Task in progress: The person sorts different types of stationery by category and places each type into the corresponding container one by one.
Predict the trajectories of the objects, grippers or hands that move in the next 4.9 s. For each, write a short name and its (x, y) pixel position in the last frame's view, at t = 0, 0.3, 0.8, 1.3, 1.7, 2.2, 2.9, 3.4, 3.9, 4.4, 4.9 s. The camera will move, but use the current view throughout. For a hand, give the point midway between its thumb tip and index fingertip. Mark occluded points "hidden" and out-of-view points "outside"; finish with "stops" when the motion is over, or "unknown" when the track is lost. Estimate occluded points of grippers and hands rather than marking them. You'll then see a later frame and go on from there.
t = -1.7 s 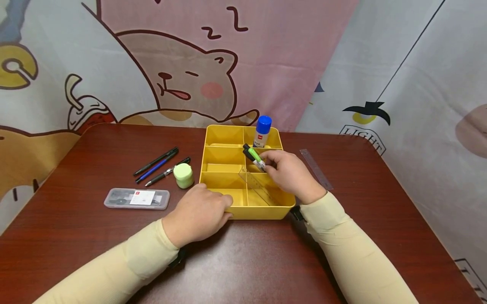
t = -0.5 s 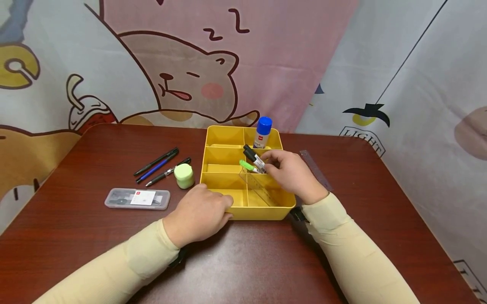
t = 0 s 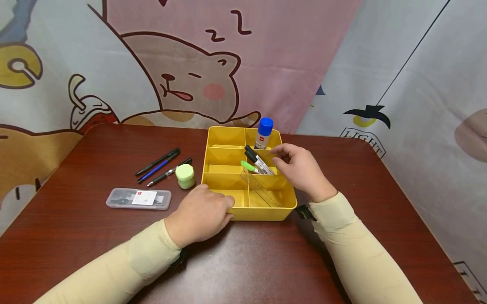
right hand: (275, 157) (282, 153) (304, 144) (309, 147) (309, 151) (308, 159) (309, 159) (311, 159) (311, 158) (313, 154) (313, 152)

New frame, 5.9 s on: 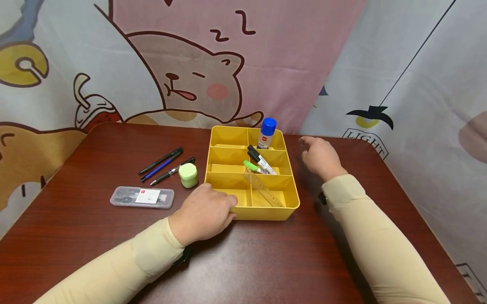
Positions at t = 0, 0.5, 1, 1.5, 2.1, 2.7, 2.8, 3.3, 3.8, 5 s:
clear plastic straight ruler: (304, 146) (303, 143) (303, 141) (302, 137) (291, 143) (283, 146) (282, 146) (276, 149) (272, 150) (266, 161)
right hand: (306, 146) (306, 143) (305, 138) (302, 134) (290, 139) (283, 143) (282, 144) (276, 147) (273, 150) (264, 156)

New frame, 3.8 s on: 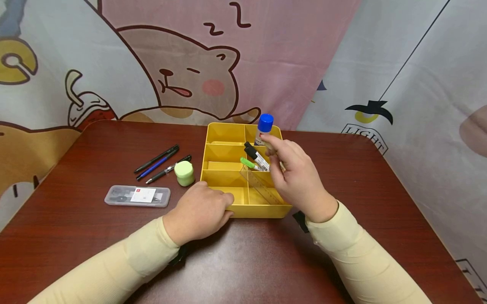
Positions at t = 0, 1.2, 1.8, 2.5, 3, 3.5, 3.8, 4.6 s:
clear plastic straight ruler: (268, 147) (263, 158) (260, 158) (258, 159) (257, 160) (255, 162) (253, 164) (250, 167)
right hand: (270, 146) (260, 153) (258, 155) (256, 157) (255, 158) (253, 160) (252, 161) (249, 164)

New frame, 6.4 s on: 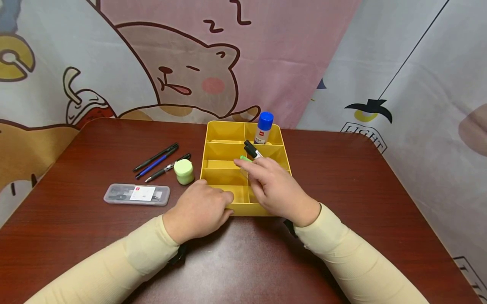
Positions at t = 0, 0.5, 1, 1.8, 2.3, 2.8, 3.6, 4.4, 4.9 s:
clear plastic straight ruler: (245, 172) (242, 175) (241, 178) (240, 179) (240, 180) (240, 180) (240, 181) stops
right hand: (243, 169) (242, 175) (240, 179) (240, 181) (239, 181) (239, 181) (239, 181) stops

